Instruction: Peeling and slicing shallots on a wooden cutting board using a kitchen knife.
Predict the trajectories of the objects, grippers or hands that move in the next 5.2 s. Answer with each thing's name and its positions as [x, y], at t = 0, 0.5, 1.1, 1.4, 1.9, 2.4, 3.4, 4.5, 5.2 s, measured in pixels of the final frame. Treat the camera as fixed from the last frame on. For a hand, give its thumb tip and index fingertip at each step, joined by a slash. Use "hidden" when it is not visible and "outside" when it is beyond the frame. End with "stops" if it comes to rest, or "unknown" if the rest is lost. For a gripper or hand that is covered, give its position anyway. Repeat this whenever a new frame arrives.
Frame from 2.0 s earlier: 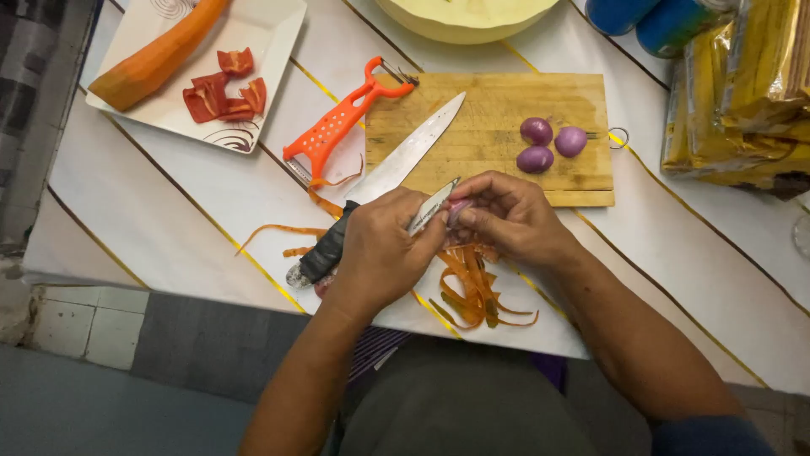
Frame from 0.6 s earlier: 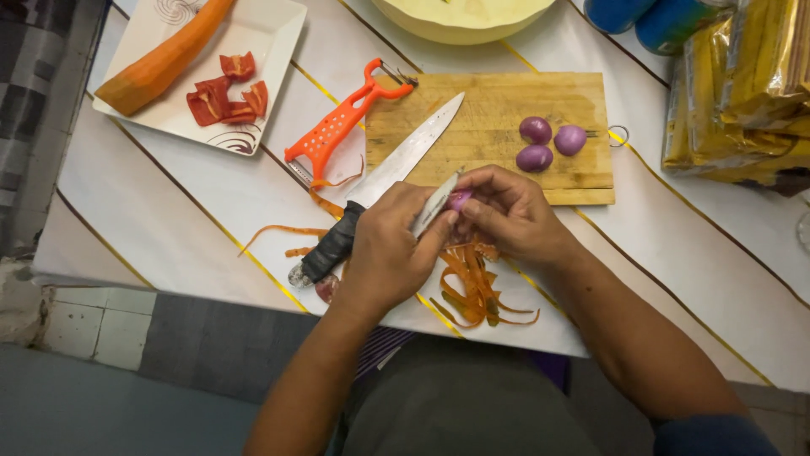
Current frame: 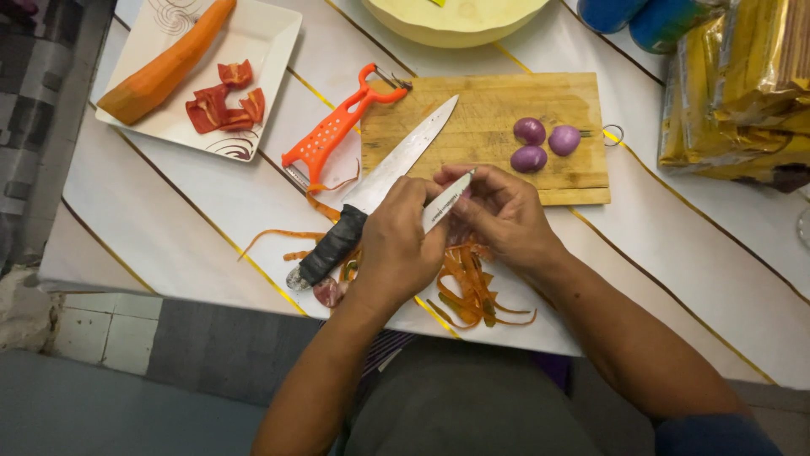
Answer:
peeled light purple shallot: [461, 199] [461, 191] [457, 201] [463, 199] [455, 203] [456, 202] [467, 194] [470, 216] [465, 207]
small blue-handled paring knife: [430, 219] [424, 210] [417, 209] [401, 205] [368, 206] [372, 213] [438, 225] [420, 237] [420, 222]
left hand: [448, 211]/[442, 202] [441, 203]/[431, 196] [443, 200]/[438, 196] [434, 190]/[430, 194] [393, 180]/[395, 185] [394, 213]/[392, 187] [440, 221]/[429, 156] [452, 238]/[458, 199] [417, 220]/[425, 179]
right hand: [451, 206]/[445, 171] [457, 205]/[461, 155] [450, 224]/[457, 162] [459, 221]/[458, 163] [459, 224]/[452, 167] [461, 221]/[446, 173] [475, 212]/[452, 169] [471, 232]/[448, 195] [477, 215]/[451, 186]

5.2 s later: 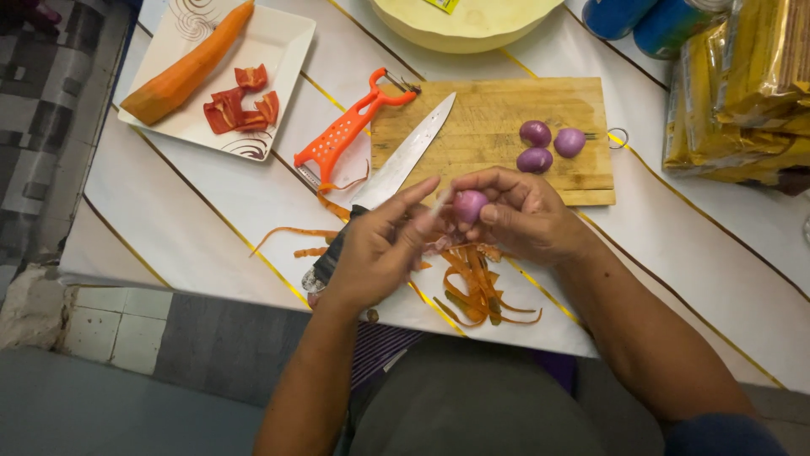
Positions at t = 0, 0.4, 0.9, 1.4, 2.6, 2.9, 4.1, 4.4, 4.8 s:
peeled light purple shallot: [470, 206] [470, 205] [468, 209] [468, 209] [463, 215] [466, 222] [460, 218] [466, 208] [530, 172]
small blue-handled paring knife: [427, 220] [449, 235] [440, 222] [446, 231] [441, 240] [437, 232] [402, 232] [369, 235] [402, 228]
left hand: [424, 218]/[431, 179] [465, 239]/[468, 187] [443, 225]/[451, 191] [457, 236]/[462, 190] [458, 247]/[460, 196] [445, 240]/[450, 204] [439, 219]/[431, 221] [401, 209]/[397, 207] [422, 232]/[426, 215]
right hand: [482, 214]/[456, 186] [484, 209]/[459, 187] [479, 214]/[457, 192] [473, 217]/[450, 188] [472, 234]/[460, 193] [472, 240]/[461, 198] [465, 232]/[449, 196] [469, 224]/[451, 176] [522, 171]/[517, 158]

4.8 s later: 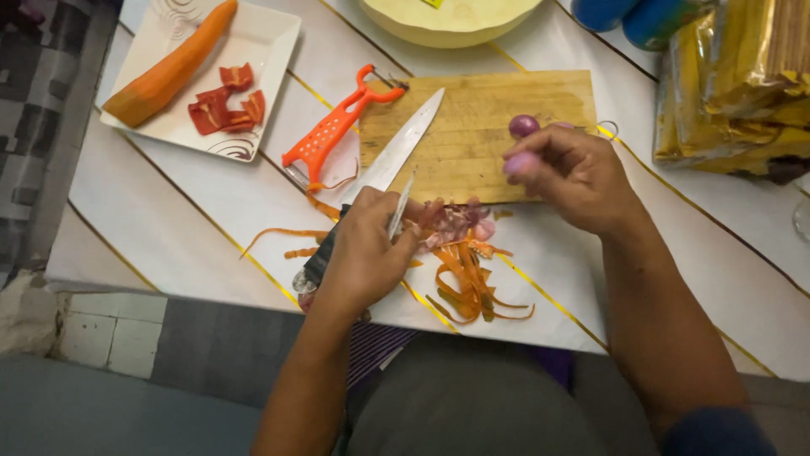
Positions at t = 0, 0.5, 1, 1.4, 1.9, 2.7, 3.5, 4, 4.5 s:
peeled light purple shallot: [521, 166] [464, 179] stops
small blue-handled paring knife: [394, 225] [386, 199] [348, 205] [447, 238] [496, 224] [489, 242] stops
large black-handled kitchen knife: [375, 180] [375, 180] [375, 180] [375, 180] [375, 180] [375, 180] [375, 180] [361, 207] [362, 201]
dark purple shallot: [524, 127] [524, 127] [524, 127] [524, 127] [524, 127] [523, 135] [494, 136] stops
dark purple shallot: [527, 157] [527, 157] [527, 157] [527, 157] [527, 157] [524, 163] [503, 159] hidden hidden
left hand: [414, 229]/[417, 212] [395, 195]/[386, 152] [372, 210]/[354, 159] [457, 253]/[456, 204] [490, 243]/[504, 204] [471, 206]/[476, 174] [380, 235]/[369, 206] [358, 236]/[347, 209] [312, 180]/[287, 147]
right hand: [513, 165]/[508, 152] [458, 195]/[464, 162] [556, 213]/[556, 218] [560, 203]/[564, 178] [607, 186]/[612, 164] [530, 180]/[530, 131] [500, 165]/[499, 138] [483, 174]/[470, 165] [475, 181]/[469, 167]

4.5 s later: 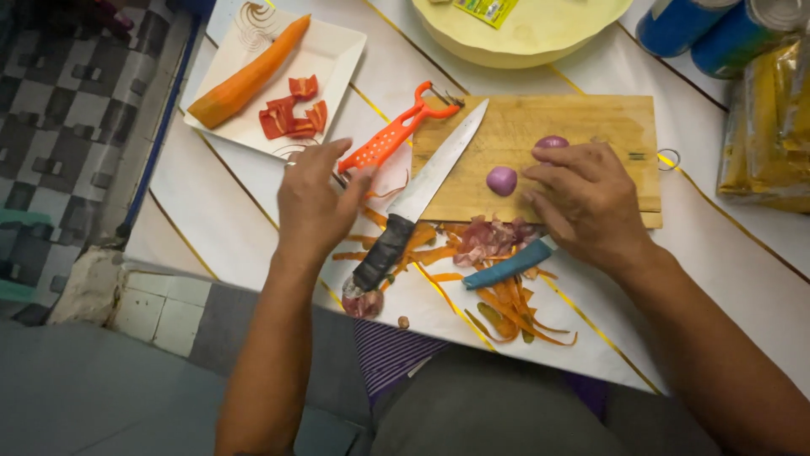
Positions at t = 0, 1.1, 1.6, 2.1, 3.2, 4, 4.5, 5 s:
small blue-handled paring knife: [532, 253] [532, 253] [532, 253] [532, 253] [532, 253] [532, 253] [528, 249] [571, 242]
large black-handled kitchen knife: [415, 200] [519, 159] [454, 200] [436, 206] [388, 184] [344, 251] [374, 245] [328, 206]
orange vegetable peeler: [391, 138] [507, 188] [645, 136] [642, 135] [649, 142] stops
small clump of shallot skin: [362, 303] [362, 303] [362, 303] [362, 303] [362, 303] [362, 303] [361, 279] [359, 250]
left hand: [370, 176]/[351, 144] [501, 204]/[513, 166] [423, 192]/[397, 148] [400, 232]/[381, 200] [362, 215]/[374, 188] [316, 273]/[332, 261] [378, 291]/[378, 290] [345, 253]/[345, 245]
right hand: [529, 189]/[525, 174] [542, 189]/[542, 163] [666, 167]/[685, 152] [638, 174]/[653, 137] [507, 190]/[504, 169] [502, 234]/[498, 218] [496, 270]/[493, 247] [553, 289]/[566, 263]

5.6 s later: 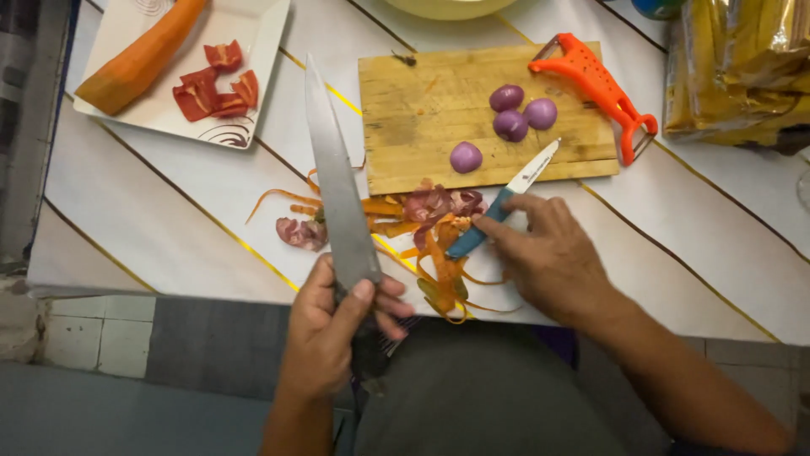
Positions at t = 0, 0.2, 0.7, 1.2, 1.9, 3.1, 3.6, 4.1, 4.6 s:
small blue-handled paring knife: [505, 200] [539, 219] [605, 222] [586, 215] stops
large black-handled kitchen knife: [344, 222] [434, 209] [425, 183] [330, 154] [200, 201] [317, 167] [355, 158] [382, 175] [413, 158]
peeled light purple shallot: [540, 114] [540, 114] [540, 114] [540, 114] [540, 114] [527, 106] [533, 101] [540, 95] [538, 97]
pile of carrot peels: [445, 272] [398, 234] [372, 220] [389, 240] [338, 231] [353, 218] [287, 199] stops
pile of pink shallot skins: [443, 208] [463, 206] [423, 202] [383, 198] [371, 202] [342, 172] [317, 162] stops
left hand: [367, 283]/[369, 273] [463, 279]/[466, 254] [458, 218]/[450, 195] [364, 195]/[363, 182] [242, 257]/[240, 241] [329, 210]/[323, 174] [368, 210]/[353, 156] [385, 210]/[380, 172] [414, 194]/[405, 158]
right hand: [502, 244]/[477, 219] [516, 238]/[513, 230] [590, 230]/[584, 224] [549, 262]/[547, 224] [374, 238]/[369, 199] [508, 138]/[503, 117] [528, 116]/[527, 101] [520, 122]/[512, 106] [493, 146]/[487, 139]

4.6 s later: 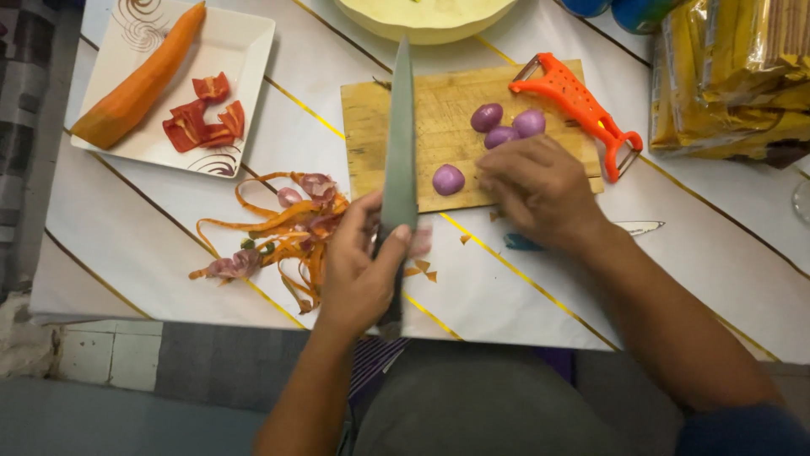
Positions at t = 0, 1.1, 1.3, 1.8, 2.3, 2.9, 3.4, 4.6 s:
large black-handled kitchen knife: [400, 190] [365, 190] [368, 187] [355, 185] [355, 188] [355, 182] [353, 181] [373, 197]
orange vegetable peeler: [580, 106] [574, 96] [583, 100] [566, 87] [610, 114] stops
white garlic bulb: hidden hidden hidden hidden outside outside outside [540, 67]
left hand: [401, 227]/[391, 190] [383, 217]/[361, 195] [386, 224]/[362, 185] [364, 217]/[349, 181] [374, 221]/[349, 173] [366, 215]/[343, 174] [365, 215]/[338, 174] [389, 226]/[360, 183]
right hand: [479, 176]/[473, 170] [581, 112]/[574, 103] [592, 102]/[589, 79] [549, 114]/[537, 89] [473, 131]/[483, 83] outside outside [539, 67]/[516, 42]

